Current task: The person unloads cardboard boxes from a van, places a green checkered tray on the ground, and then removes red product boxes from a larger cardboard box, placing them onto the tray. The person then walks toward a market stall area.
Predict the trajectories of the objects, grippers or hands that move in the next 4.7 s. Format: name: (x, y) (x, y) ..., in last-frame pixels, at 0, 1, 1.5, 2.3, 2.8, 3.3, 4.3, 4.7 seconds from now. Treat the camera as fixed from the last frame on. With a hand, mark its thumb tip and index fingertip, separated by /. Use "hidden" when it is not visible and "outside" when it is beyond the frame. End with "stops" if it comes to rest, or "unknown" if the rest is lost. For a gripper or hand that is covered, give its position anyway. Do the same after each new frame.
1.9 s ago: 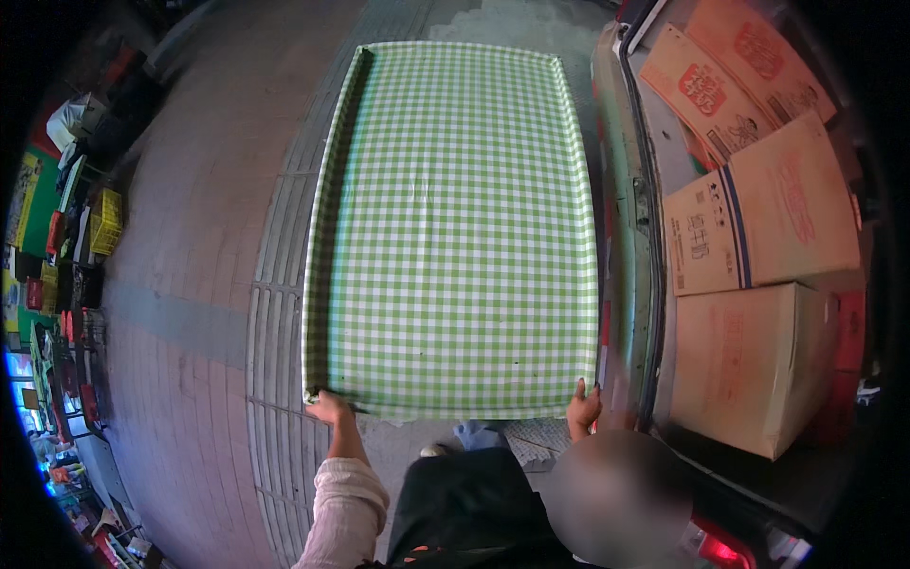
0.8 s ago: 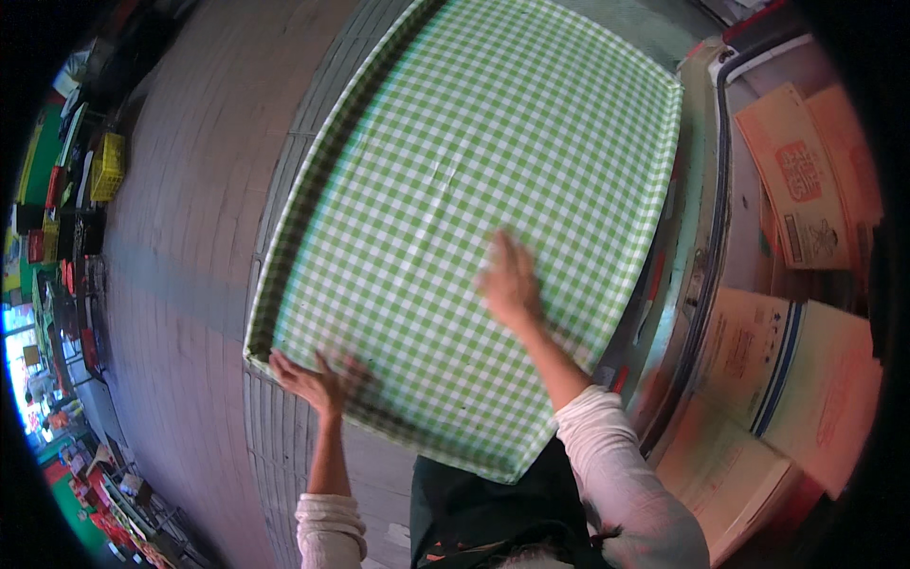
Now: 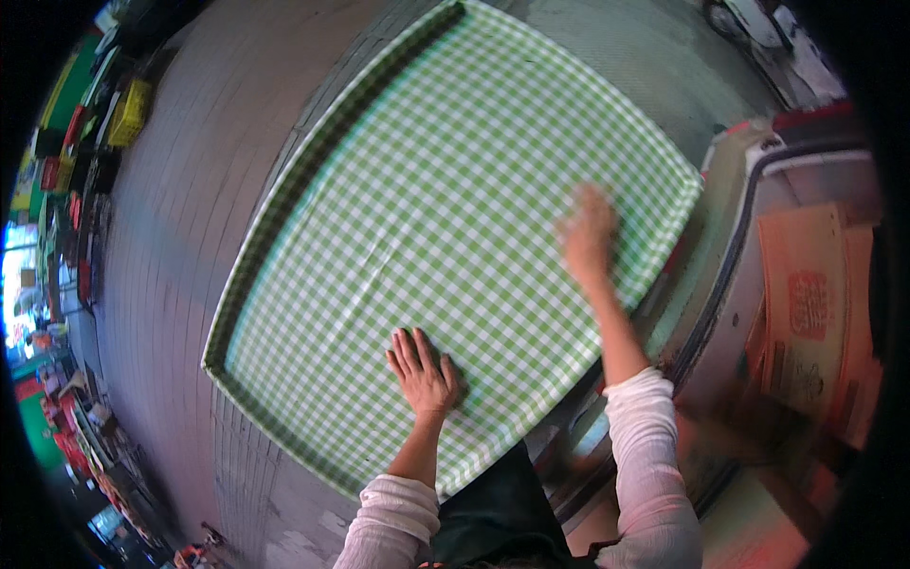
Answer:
left hand: (446, 356)/(415, 332) (451, 373)/(423, 345) (453, 373)/(427, 347) (460, 369)/(434, 341) (463, 358)/(436, 330) (310, 437)/(283, 445) (317, 430)/(321, 435) (318, 433)/(319, 437)
right hand: (565, 222)/(584, 190) (443, 130)/(440, 87) (427, 118)/(408, 83) (356, 204)/(346, 173) (354, 250)/(350, 217) (323, 178)/(340, 143) (248, 359)/(228, 340) (346, 412)/(314, 402)

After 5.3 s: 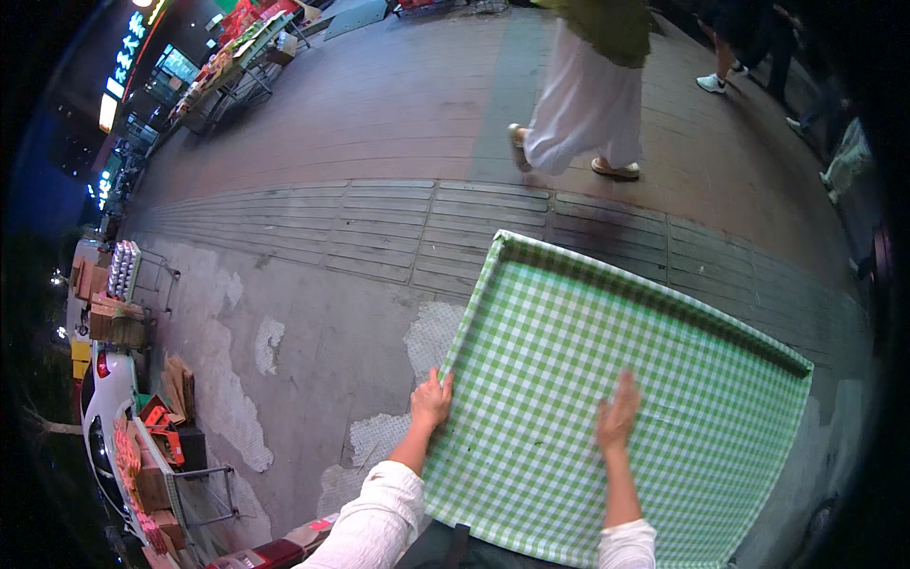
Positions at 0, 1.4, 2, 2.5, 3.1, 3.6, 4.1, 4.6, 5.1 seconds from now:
left hand: (451, 377)/(438, 374) (449, 368)/(436, 364) (451, 365)/(440, 364) (423, 376)/(428, 369) (381, 508)/(386, 504) (416, 518)/(407, 509) (426, 547)/(419, 539) (421, 551)/(418, 544) (425, 554)/(427, 547)
right hand: (600, 402)/(625, 374) (509, 488)/(544, 456) (428, 460)/(436, 426) (424, 498)/(412, 478) (433, 501)/(417, 492) (455, 497)/(438, 479) (454, 506)/(436, 499) (411, 501)/(404, 494) (455, 501)/(434, 493)

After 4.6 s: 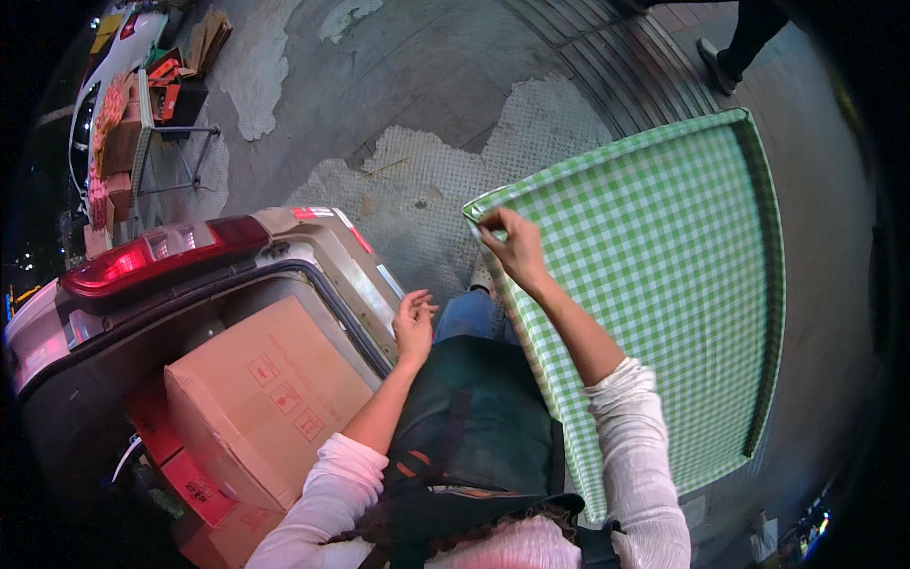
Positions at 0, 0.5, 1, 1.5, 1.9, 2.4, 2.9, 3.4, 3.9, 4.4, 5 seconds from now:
left hand: (424, 304)/(426, 293) (419, 309)/(425, 303) (446, 313)/(447, 307) (574, 325)/(567, 276) (511, 312)/(501, 271) (486, 353)/(476, 354) (531, 368)/(530, 356) (541, 377)/(525, 352) (544, 368)/(535, 345) (540, 355)/(537, 339) (521, 396)/(520, 389)
right hand: (482, 238)/(480, 225) (517, 270)/(505, 246) (502, 252)/(486, 233) (640, 283)/(656, 265) (510, 287)/(520, 250) (603, 307)/(601, 295) (696, 379)/(705, 372) (697, 394)/(700, 389) (696, 385)/(697, 378) (701, 357)/(698, 352) (736, 352)/(737, 346)

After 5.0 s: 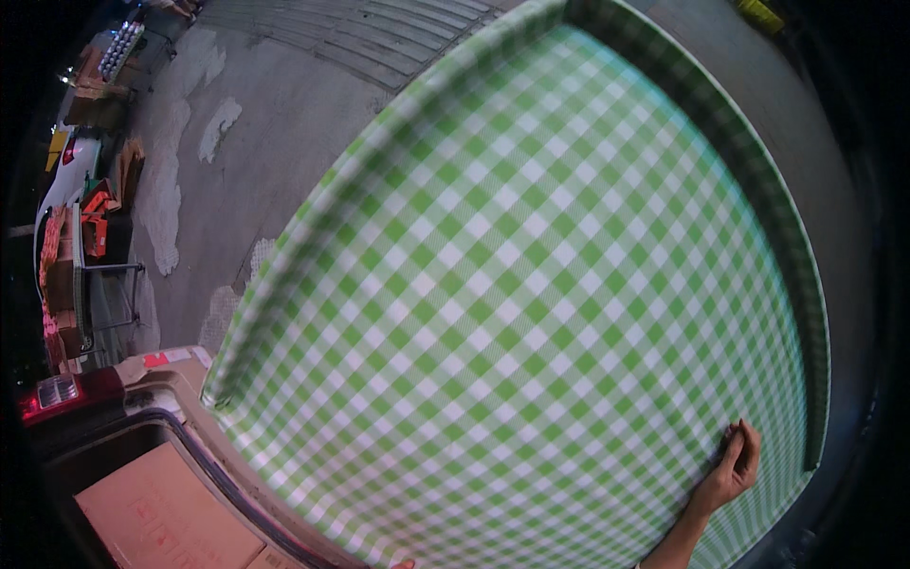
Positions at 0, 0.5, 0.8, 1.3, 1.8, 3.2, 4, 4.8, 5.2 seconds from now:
left hand: (406, 561)/(402, 554) (424, 557)/(420, 548) (430, 536)/(411, 507) unknown
right hand: (740, 435)/(740, 424) (736, 430)/(737, 421) (722, 431)/(723, 406) unknown

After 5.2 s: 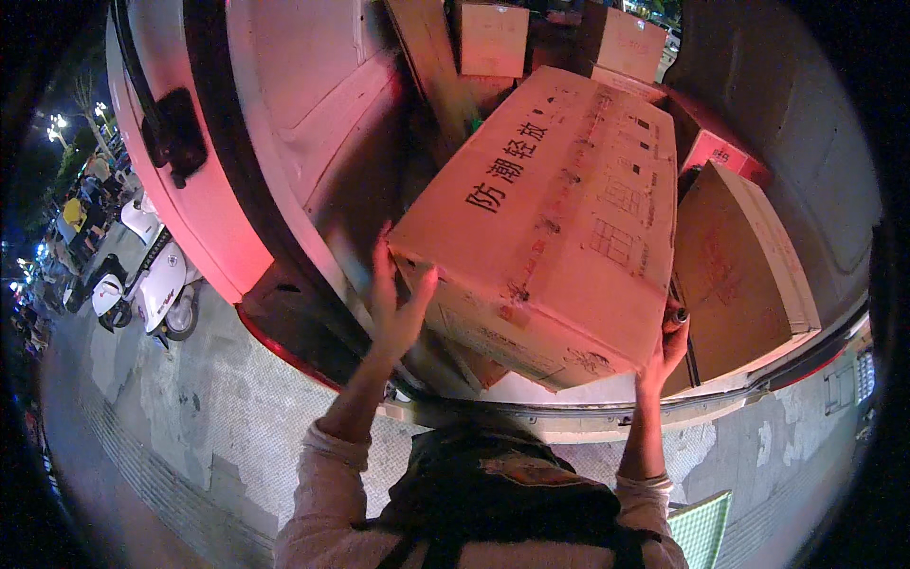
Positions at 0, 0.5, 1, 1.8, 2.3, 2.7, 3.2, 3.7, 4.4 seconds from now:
large cardboard box with red logo and black lettering: (543, 228) (545, 235) (539, 235) (550, 219) (585, 194) (612, 173) (604, 173) (569, 218) (553, 224)
knife with dark handle: (675, 306) (565, 369) (513, 323) (726, 292) (671, 99) (635, 90) (654, 103) (603, 131) (555, 206)
left hand: (420, 269)/(403, 234) (420, 258)/(431, 238) (424, 251)/(432, 241) (417, 255)/(423, 253) (542, 328)/(473, 281) (572, 313)/(489, 296) (554, 333)/(467, 317) (508, 314)/(435, 269) (547, 311)/(447, 250)
right hand: (662, 321)/(670, 299) (605, 399)/(620, 359) (564, 364)/(581, 340) (725, 316)/(733, 294) (675, 121)/(677, 117) (628, 96)/(623, 97) (661, 105)/(663, 109) (605, 136)/(598, 123) (546, 218)/(555, 178)

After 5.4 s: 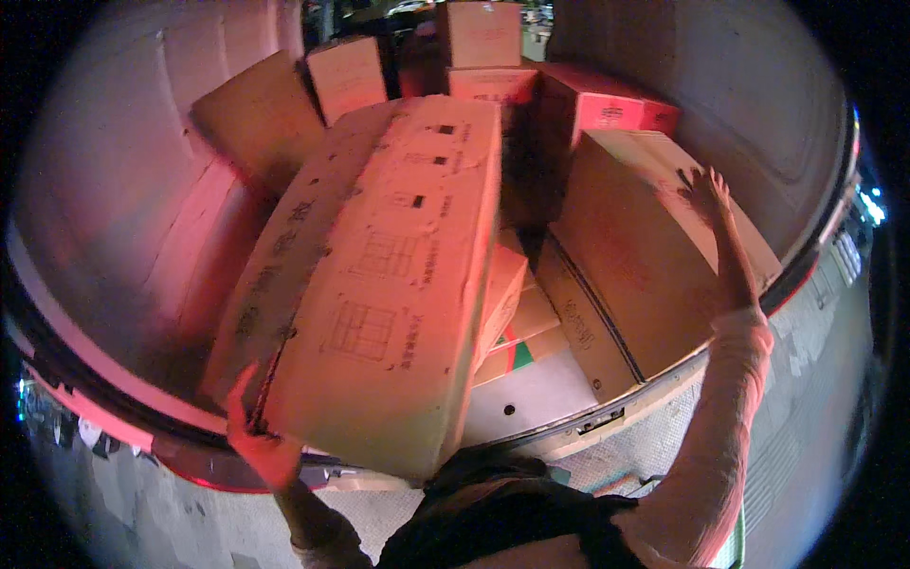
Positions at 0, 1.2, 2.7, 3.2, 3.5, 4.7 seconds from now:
large cardboard box with red logo and black lettering: (370, 284) (360, 282) (347, 343) (348, 345) (380, 345) (341, 319)
knife with dark handle: (687, 181) (698, 205) stops
left hand: (302, 403)/(251, 363) (115, 302)/(119, 297) (117, 417)/(116, 410) (169, 482)/(161, 465) (207, 511)/(191, 485) (324, 469)/(302, 409)
right hand: (684, 183)/(691, 168) (282, 406)/(282, 363) (577, 391)/(578, 385) (585, 385)/(583, 376) (592, 391)/(587, 378) (344, 335)/(344, 317)

